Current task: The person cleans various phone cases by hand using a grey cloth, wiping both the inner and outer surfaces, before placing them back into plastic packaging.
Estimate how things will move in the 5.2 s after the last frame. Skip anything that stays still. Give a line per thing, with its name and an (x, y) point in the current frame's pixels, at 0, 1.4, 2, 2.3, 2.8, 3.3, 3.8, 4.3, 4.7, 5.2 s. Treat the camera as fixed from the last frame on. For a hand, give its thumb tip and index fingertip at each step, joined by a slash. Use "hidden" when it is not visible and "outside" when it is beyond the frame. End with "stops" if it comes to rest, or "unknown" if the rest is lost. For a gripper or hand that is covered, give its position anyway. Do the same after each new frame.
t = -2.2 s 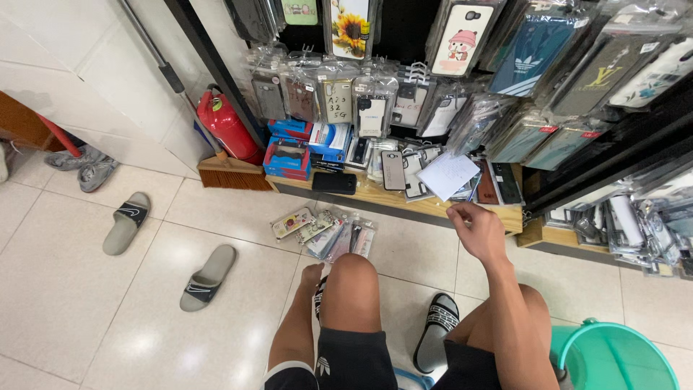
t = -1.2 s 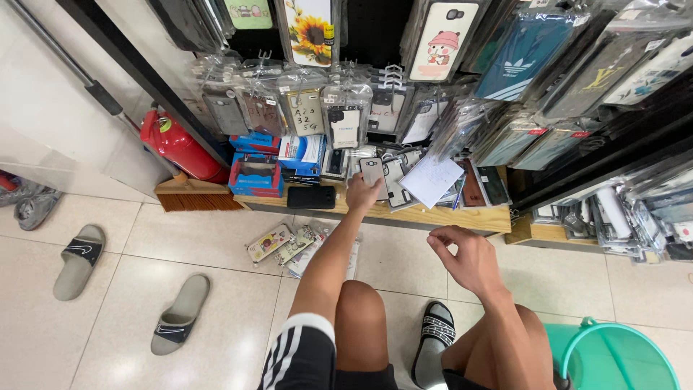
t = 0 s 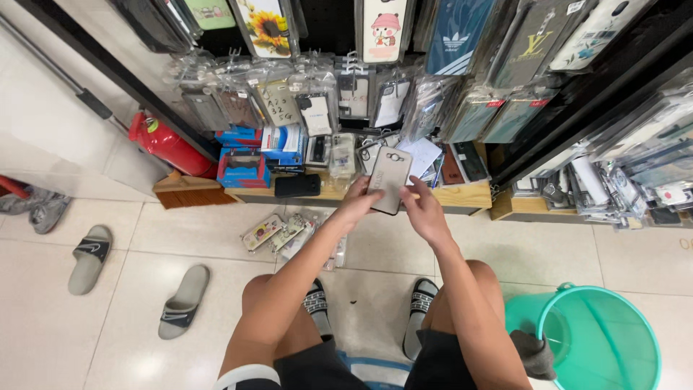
black phone case: (389, 180) (352, 206) (197, 204) (197, 193) (266, 238) (321, 253) (310, 258) (340, 261) (333, 208) (306, 186)
white insert sheet: (389, 182) (362, 201) (373, 185) (366, 161) stops
grey cloth: (533, 354) (533, 354) (533, 354) (533, 354) (533, 354) (527, 355) (538, 350) (612, 306) (430, 164) (347, 197)
left hand: (381, 188)/(372, 178) (381, 210)/(375, 188) (252, 180)/(272, 161) (255, 172)/(271, 152) (300, 186)/(328, 173) (322, 191)/(368, 173) (325, 191)/(361, 179) (338, 186)/(386, 172) (334, 150)/(383, 142) (319, 142)/(366, 143)
right hand: (402, 189)/(412, 179) (380, 202)/(379, 185) (391, 186)/(396, 188) (382, 190)/(392, 195) (523, 327)/(541, 314) (535, 350)/(537, 352) (532, 348)/(546, 338) (656, 306)/(648, 298) (445, 148)/(465, 139) (355, 200)/(344, 183)

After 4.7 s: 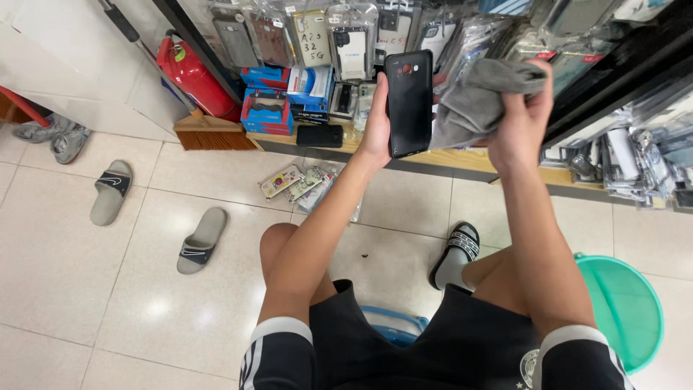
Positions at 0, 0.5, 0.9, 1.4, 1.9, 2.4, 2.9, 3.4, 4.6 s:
black phone case: (409, 104) (393, 105) (391, 107) (385, 109) (390, 106) (394, 113) (412, 135) (393, 116) (386, 105)
grey cloth: (482, 101) (387, 117) (389, 127) (398, 137) (396, 157) (401, 144) (428, 96) (393, 148) (398, 136)
left hand: (383, 78)/(434, 75) (368, 68)/(414, 76) (373, 71)/(410, 65) (360, 77)/(400, 70) (376, 84)/(390, 61) (381, 95)/(394, 70) (409, 108)/(422, 86) (370, 88)/(392, 70) (368, 84)/(387, 58)
right hand: (500, 84)/(524, 75) (396, 135)/(387, 117) (393, 139)/(392, 124) (393, 157)/(393, 148) (394, 158)/(397, 156) (403, 145)/(401, 142) (432, 105)/(433, 97) (386, 161)/(379, 158) (404, 137)/(403, 132)

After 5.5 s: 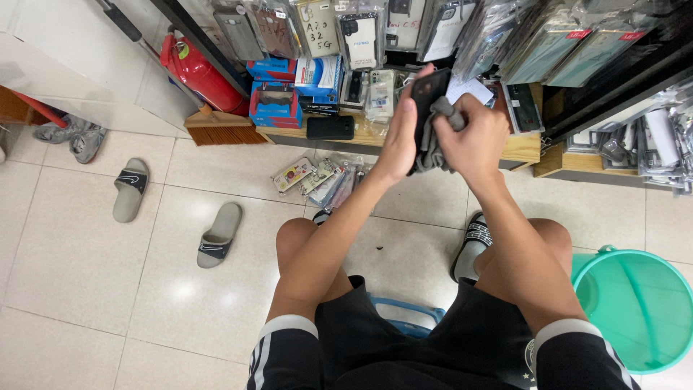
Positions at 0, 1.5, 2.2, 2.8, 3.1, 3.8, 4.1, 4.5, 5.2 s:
black phone case: (427, 115) (403, 112) (403, 109) (412, 117) (413, 117) (410, 113) (435, 140) (412, 118) (425, 122)
grey cloth: (436, 135) (451, 163) (409, 153) (420, 154) (427, 153) (436, 163) (454, 123) (419, 177) (602, 232)
left hand: (404, 98)/(424, 67) (373, 90)/(402, 57) (374, 88)/(400, 58) (388, 94)/(416, 64) (385, 92)/(416, 60) (386, 87)/(410, 55) (435, 115)/(453, 84) (395, 94)/(423, 63) (430, 105)/(444, 82)
right hand: (443, 121)/(454, 124) (445, 148)/(462, 150) (400, 156)/(429, 165) (418, 131)/(440, 149) (424, 146)/(419, 140) (429, 151)/(451, 152) (458, 106)/(465, 113) (406, 157)/(413, 163) (622, 239)/(623, 264)

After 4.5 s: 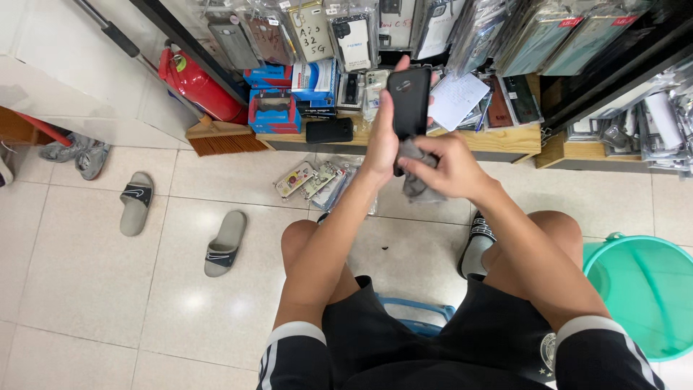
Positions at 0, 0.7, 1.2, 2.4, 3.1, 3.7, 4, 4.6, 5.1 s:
black phone case: (408, 115) (421, 118) (390, 104) (370, 102) (340, 91) (317, 82) (328, 85) (402, 105) (414, 106)
grey cloth: (418, 172) (607, 218) (606, 295) (588, 275) (599, 276) stops
left hand: (389, 92)/(416, 60) (426, 100)/(438, 78) (384, 83)/(390, 80) (349, 82)/(359, 72) (320, 90)/(315, 73) (298, 72)/(259, 53) (314, 82)/(307, 54) (395, 85)/(370, 65) (409, 85)/(401, 76)
right hand: (404, 153)/(412, 159) (629, 224)/(632, 250) (657, 297)/(649, 302) (581, 287)/(597, 283) (550, 143)/(542, 142) (417, 136)/(422, 126) (421, 110)/(426, 95) (432, 108)/(446, 92) (432, 119)/(435, 114)

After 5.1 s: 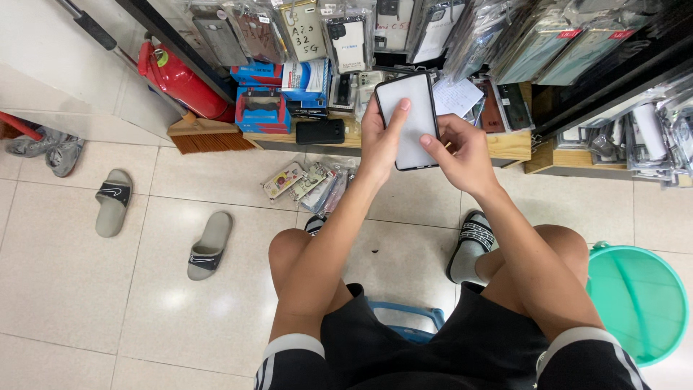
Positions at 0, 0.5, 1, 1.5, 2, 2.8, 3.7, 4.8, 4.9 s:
black phone case: (409, 121) (430, 130) (490, 98) (495, 102) (487, 96) (429, 123) (457, 118) (471, 129) (464, 136)
white insert sheet: (409, 121) (428, 130) (487, 99) (492, 104) (483, 96) (428, 122) (455, 117) (468, 129) (461, 138)
clear plastic bag: (373, 107) (373, 107) (373, 107) (384, 107) (419, 97) (380, 152) (381, 157) (406, 178) (411, 180)
left hand: (405, 101)/(396, 91) (421, 100)/(415, 105) (367, 129)/(356, 136) (388, 129)/(383, 129) (389, 124)/(390, 110) (390, 131)/(395, 146) (382, 135)/(372, 126) (410, 156)/(412, 149) (417, 161)/(408, 164)
right hand: (427, 135)/(430, 130) (439, 135)/(448, 143) (499, 103)/(505, 118) (504, 107)/(510, 122) (497, 105)/(504, 93) (433, 150)/(433, 132) (469, 131)/(504, 95) (493, 125)/(503, 113) (488, 131)/(498, 120)

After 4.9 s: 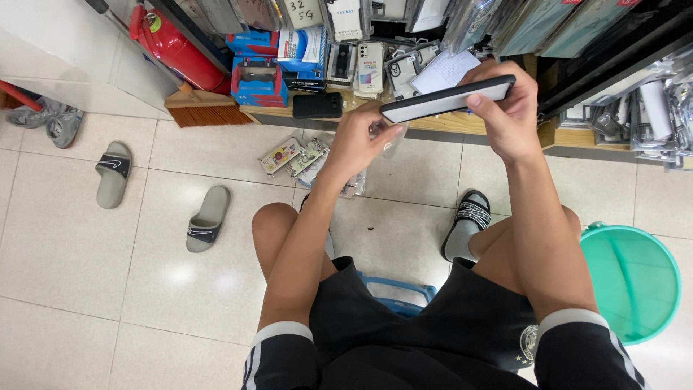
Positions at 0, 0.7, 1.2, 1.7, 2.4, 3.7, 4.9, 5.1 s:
black phone case: (447, 100) (433, 141) (436, 131) (448, 124) (442, 130) (402, 153) (425, 150) (426, 151)
white insert sheet: (446, 103) (430, 148) (432, 138) (448, 128) (441, 135) (402, 155) (425, 150) (426, 151)
clear plastic bag: (387, 139) (397, 160) (398, 155) (401, 163) (383, 175) (395, 143) (426, 156) (426, 158)
left hand: (402, 128)/(393, 131) (408, 182)/(421, 150) (397, 162)/(418, 136) (399, 155)/(413, 147) (402, 144)/(401, 148) (378, 106)/(373, 112) (402, 103)/(412, 87) (401, 105)/(411, 100)
right hand: (471, 93)/(482, 82) (446, 132)/(433, 135) (449, 127)/(437, 128) (467, 108)/(458, 101) (463, 117)/(455, 109) (424, 130)/(440, 92) (443, 93)/(447, 94) (446, 94)/(443, 100)

